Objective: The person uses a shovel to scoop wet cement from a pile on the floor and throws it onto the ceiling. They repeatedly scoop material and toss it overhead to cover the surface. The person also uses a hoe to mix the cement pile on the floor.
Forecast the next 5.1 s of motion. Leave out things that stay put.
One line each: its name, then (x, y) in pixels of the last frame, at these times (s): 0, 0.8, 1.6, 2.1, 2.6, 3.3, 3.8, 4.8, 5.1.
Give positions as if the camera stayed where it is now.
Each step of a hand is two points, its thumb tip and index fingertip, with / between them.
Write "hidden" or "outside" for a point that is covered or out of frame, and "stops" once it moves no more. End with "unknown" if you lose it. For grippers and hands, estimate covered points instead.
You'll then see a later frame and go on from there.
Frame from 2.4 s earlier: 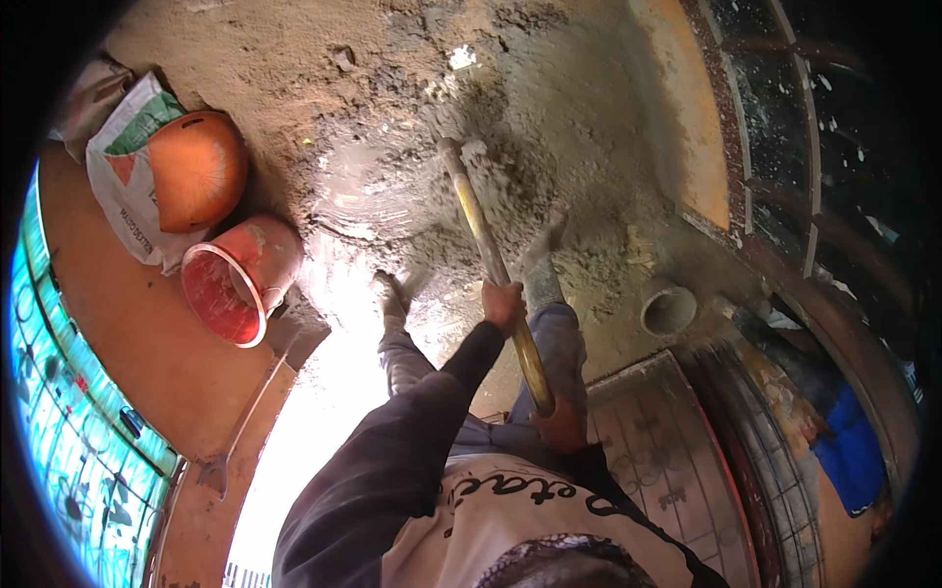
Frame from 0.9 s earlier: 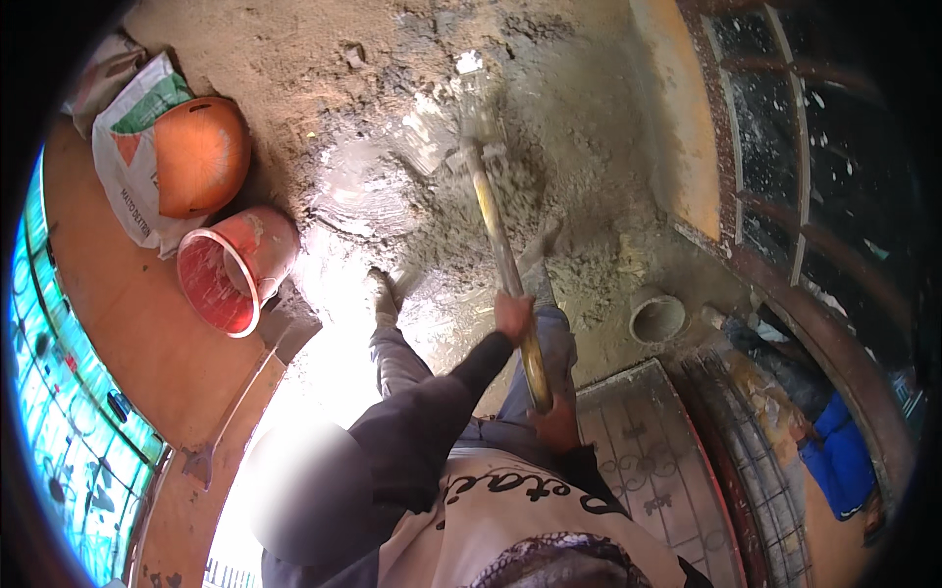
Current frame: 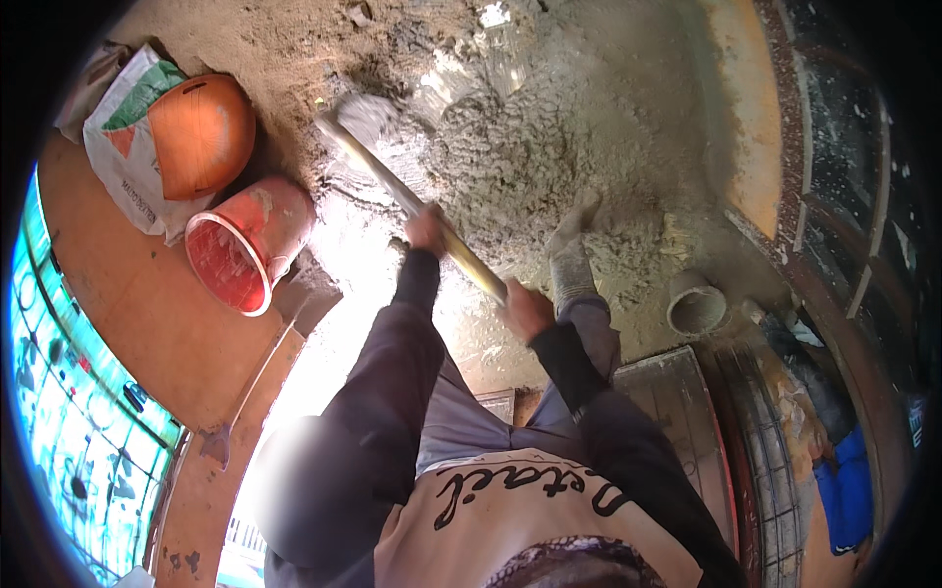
hoe with yellow wooden handle: (400, 194) (393, 252) (568, 273) (582, 57) (548, 177) (543, 64) (613, 118) (592, 221) (639, 150)
left hand: (439, 207)/(439, 213) (452, 258)/(457, 266) (601, 330)/(599, 330) (598, 105)/(592, 114) (558, 237)/(548, 241) (577, 151)/(565, 142) (627, 174)/(611, 164) (583, 296)/(579, 294) (643, 212)/(633, 220)
right hand: (500, 309)/(511, 289) (499, 360)/(509, 344) (595, 437)/(611, 420) (581, 242)/(589, 231) (507, 356)/(523, 350) (552, 257)/(563, 254) (558, 295)/(569, 290) (554, 405)/(577, 397) (601, 335)/(612, 326)

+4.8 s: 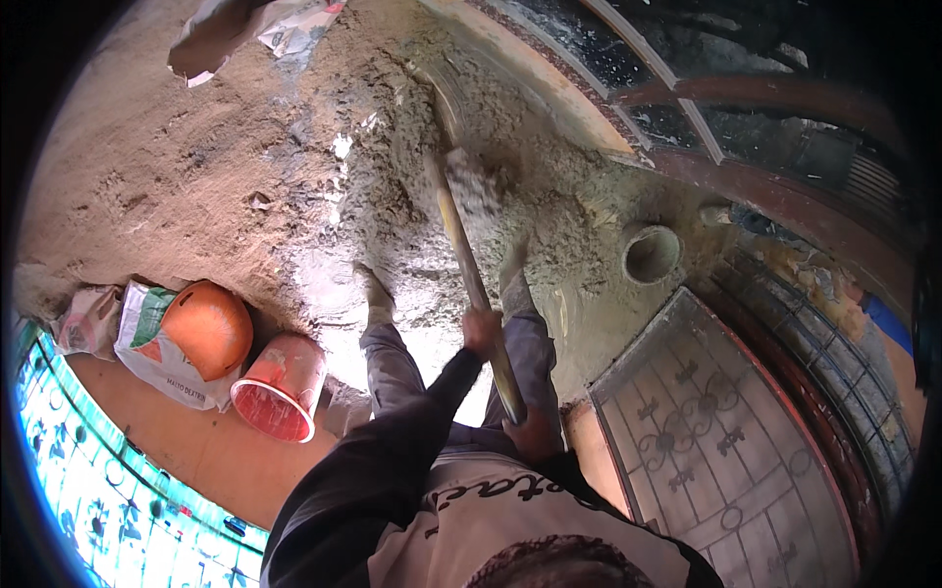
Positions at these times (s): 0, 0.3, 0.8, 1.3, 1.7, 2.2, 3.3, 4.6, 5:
hoe with yellow wooden handle: (467, 262) (456, 191) (523, 90) (482, 231) (413, 219) (449, 292) (452, 279) (397, 246) (460, 299)
left hand: (501, 317)/(496, 318) (490, 232)/(489, 242) (542, 105)/(538, 104) (515, 285)/(516, 290) (437, 239)/(437, 250) (474, 305)/(472, 308) (491, 323)/(480, 325) (440, 259)/(442, 265) (519, 321)/(524, 329)
right hand: (510, 411)/(530, 397) (511, 342)/(525, 329) (586, 174)/(599, 186) (514, 376)/(533, 360) (450, 362)/(465, 353) (505, 434)/(521, 411) (483, 432)/(491, 440) (469, 337)/(479, 341) (566, 412)/(573, 406)

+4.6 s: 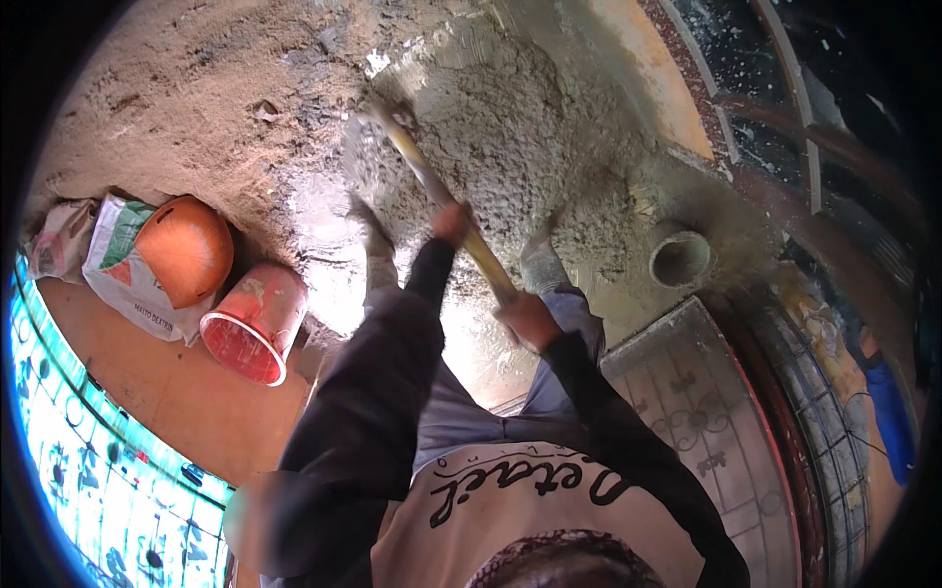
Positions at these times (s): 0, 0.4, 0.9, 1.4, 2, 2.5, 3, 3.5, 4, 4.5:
hoe with yellow wooden handle: (434, 185) (507, 268) (389, 197) (493, 261) (392, 95) (367, 87) (366, 82) (419, 51) outside outside
left hand: (472, 210)/(472, 218) (558, 304)/(561, 314) (429, 214)/(429, 218) (549, 297)/(553, 305) (337, 270)/(348, 269) (290, 335)/(297, 333) (287, 339)/(293, 337) (290, 371)/(296, 371) (271, 466)/(272, 482) (257, 490)/(260, 494)
right hand: (497, 309)/(506, 316) (587, 415)/(595, 409) (459, 301)/(468, 303) (566, 426)/(579, 408) (418, 143)/(439, 142) (376, 133)/(427, 103) (387, 130)/(443, 100) (422, 87)/(454, 55) (534, 355)/(536, 341) (425, 380)/(432, 374)

